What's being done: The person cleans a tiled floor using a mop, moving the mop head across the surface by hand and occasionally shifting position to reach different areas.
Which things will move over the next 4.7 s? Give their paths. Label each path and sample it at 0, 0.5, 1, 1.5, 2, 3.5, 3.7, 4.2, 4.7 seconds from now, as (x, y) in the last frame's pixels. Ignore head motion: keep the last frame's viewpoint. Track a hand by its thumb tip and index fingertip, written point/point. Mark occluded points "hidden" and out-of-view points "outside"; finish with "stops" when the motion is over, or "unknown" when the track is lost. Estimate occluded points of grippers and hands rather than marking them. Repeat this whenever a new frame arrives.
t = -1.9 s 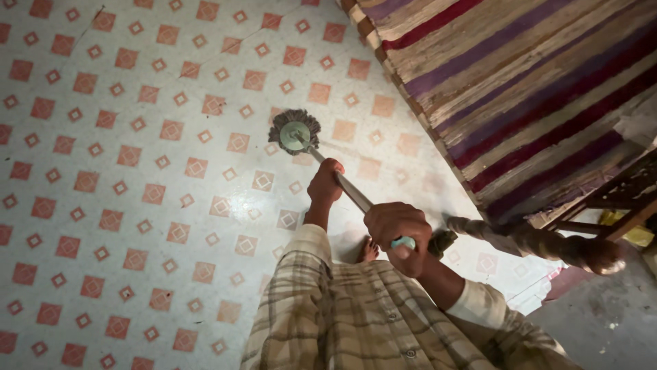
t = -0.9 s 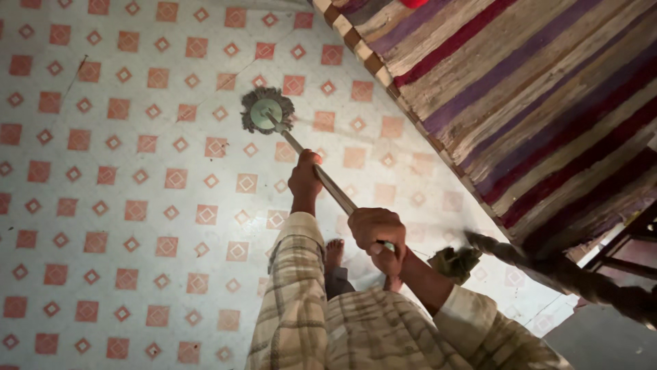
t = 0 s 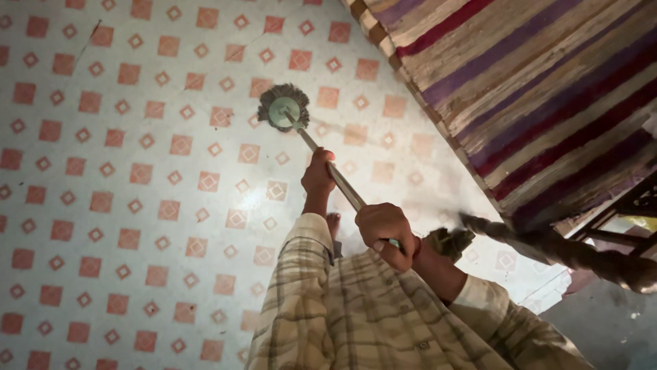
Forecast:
spin mop with round green head and metal handle: (336, 175) (363, 215) (357, 192) (317, 145) (298, 130) (344, 204) (326, 190) (304, 170) (338, 230)
left hand: (333, 167)/(332, 159) (364, 194)/(356, 194) (351, 180)/(353, 179) (314, 141)/(318, 138) (298, 126)/(301, 120) (341, 193)/(342, 187) (326, 180)/(327, 173) (311, 157)/(311, 152) (339, 208)/(339, 202)
right hand: (377, 244)/(380, 246) (422, 302)/(425, 309) (421, 269)/(416, 273) (350, 191)/(352, 199) (318, 175)/(320, 177) (391, 294)/(390, 297) (355, 266)/(359, 272) (317, 240)/(320, 242) (365, 336)/(368, 338)

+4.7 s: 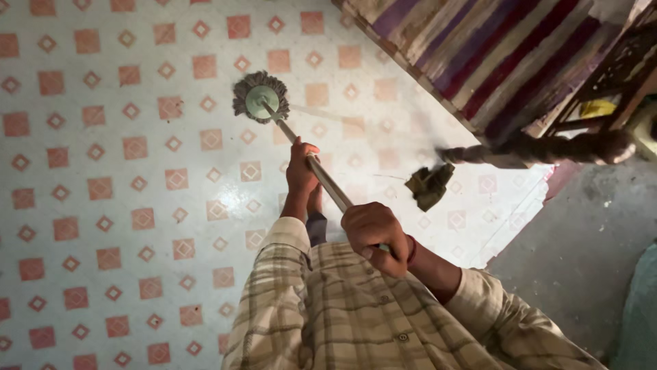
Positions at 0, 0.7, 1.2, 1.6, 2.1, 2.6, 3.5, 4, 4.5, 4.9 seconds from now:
spin mop with round green head and metal handle: (318, 171) (333, 193) (284, 126) (260, 107) (277, 124) (323, 171) (278, 117) (259, 114) (289, 160) (302, 179)
left hand: (316, 158)/(315, 151) (324, 175)/(326, 169) (284, 125)/(287, 116) (268, 109)/(270, 101) (283, 121)/(283, 112) (320, 159)/(321, 152) (280, 120)/(285, 112) (268, 114)/(272, 106) (294, 149)/(296, 140) (306, 167)/(308, 159)
right hand: (368, 249)/(372, 252) (383, 285)/(386, 285) (311, 187)/(315, 189) (272, 160)/(267, 161) (294, 181)/(298, 183) (373, 253)/(375, 255) (296, 176)/(299, 178) (263, 176)/(265, 177) (308, 243)/(310, 242) (329, 274)/(329, 276)

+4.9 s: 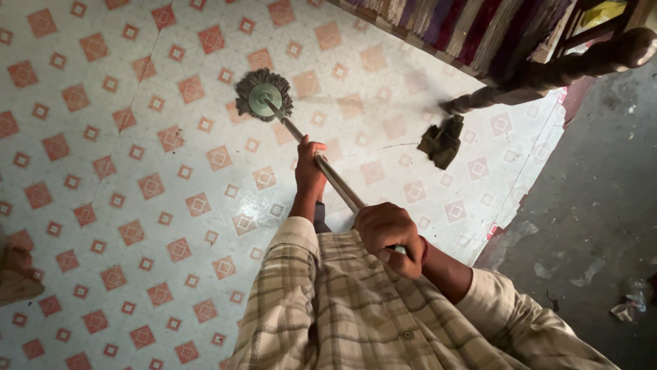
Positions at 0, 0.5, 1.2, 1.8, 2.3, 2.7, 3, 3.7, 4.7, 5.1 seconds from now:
spin mop with round green head and metal handle: (326, 170) (306, 149) (277, 105) (318, 149) (326, 162) (316, 144) (296, 122) (294, 135) (331, 178) (313, 162)
left hand: (322, 157)/(322, 148) (305, 142)/(307, 133) (281, 104)/(279, 86) (314, 139)/(312, 126) (321, 151)/(320, 139) (315, 141)/(314, 127) (295, 120)/(296, 108) (295, 124)/(294, 116) (327, 165)/(326, 155) (312, 152)/(312, 143)
right hand: (386, 252)/(386, 254) (348, 224)/(354, 226) (306, 153)/(312, 156) (371, 219)/(374, 221) (379, 241)/(382, 241) (367, 214)/(369, 218) (335, 178)/(341, 182) (331, 202)/(334, 200) (391, 269)/(392, 267) (359, 244)/(366, 244)

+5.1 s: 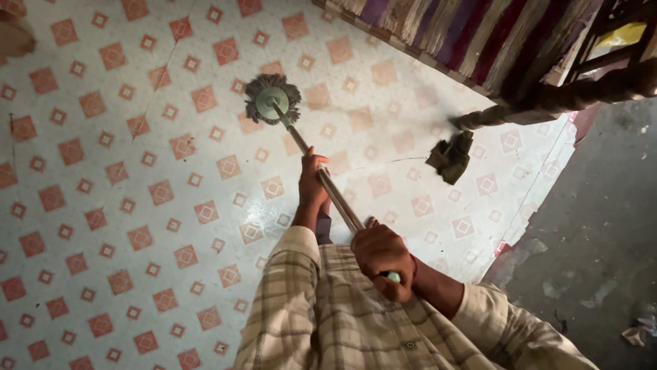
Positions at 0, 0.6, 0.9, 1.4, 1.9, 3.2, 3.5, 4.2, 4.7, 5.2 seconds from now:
spin mop with round green head and metal handle: (328, 183) (300, 148) (316, 168) (338, 192) (324, 170) (332, 192) (329, 181) (287, 154) (316, 194) (333, 216)
left hand: (325, 169)/(325, 160) (301, 136)/(300, 129) (315, 150)/(313, 142) (331, 175)/(333, 167) (321, 163)/(320, 150) (326, 177)/(323, 165) (320, 164)/(321, 156) (285, 140)/(287, 132) (311, 174)/(309, 165) (325, 191)/(323, 183)
right hand: (377, 275)/(383, 274) (336, 221)/(337, 220) (361, 248)/(362, 246) (398, 287)/(397, 286) (371, 248)/(374, 252) (388, 278)/(392, 279) (391, 257)/(383, 261) (319, 219)/(326, 220) (369, 279)/(374, 273) (404, 311)/(404, 308)

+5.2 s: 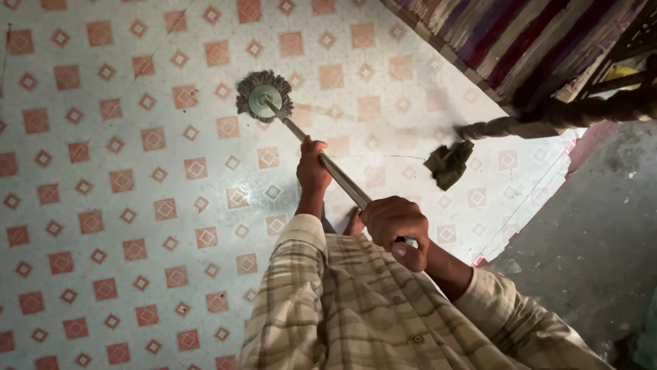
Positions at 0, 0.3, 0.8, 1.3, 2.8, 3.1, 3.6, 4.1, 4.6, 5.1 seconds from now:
spin mop with round green head and metal handle: (332, 166) (321, 153) (266, 96) (250, 73) (283, 89) (245, 59) (244, 54) (304, 83) (319, 86) (269, 73)
left hand: (324, 154)/(325, 145) (316, 146)/(317, 137) (273, 99)/(273, 88) (259, 78)/(260, 67) (291, 105)/(272, 86) (256, 79)/(249, 63) (255, 73)/(247, 56) (306, 93)/(295, 82) (313, 100)/(305, 87) (274, 93)/(270, 81)
right hand: (392, 245)/(392, 247) (380, 222)/(375, 229) (288, 136)/(295, 143) (261, 96)/(272, 109) (336, 112)/(343, 125) (278, 66)/(285, 76) (278, 64)/(284, 65) (378, 89)/(383, 96) (396, 96)/(400, 110) (312, 81)/(323, 90)

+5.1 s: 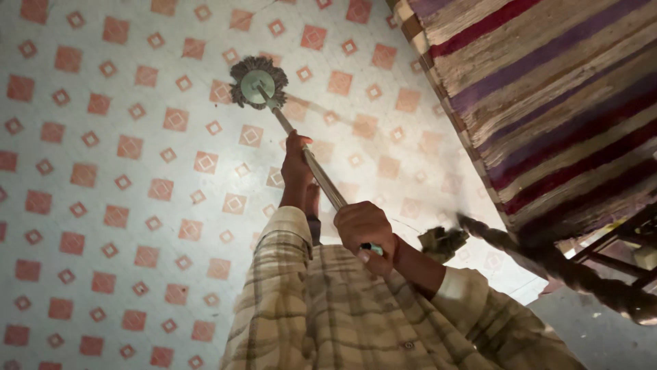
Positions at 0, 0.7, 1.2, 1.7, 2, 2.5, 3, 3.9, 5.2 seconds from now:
spin mop with round green head and metal handle: (313, 163) (291, 145) (339, 193) (341, 193) (321, 172) (268, 133) (286, 162) (327, 196) (311, 187)
left hand: (307, 155)/(308, 143) (291, 136)/(290, 121) (330, 172)/(326, 158) (333, 176)/(329, 164) (313, 158)/(314, 148) (271, 124)/(271, 113) (287, 147)/(286, 135) (319, 169)/(315, 160) (302, 161)/(299, 154)
right hand: (356, 247)/(362, 249) (325, 218)/(332, 221) (411, 292)/(412, 289) (422, 288)/(407, 287) (389, 254)/(376, 258) (286, 191)/(295, 201) (317, 243)/(325, 244) (402, 289)/(382, 285) (366, 270)/(369, 268)

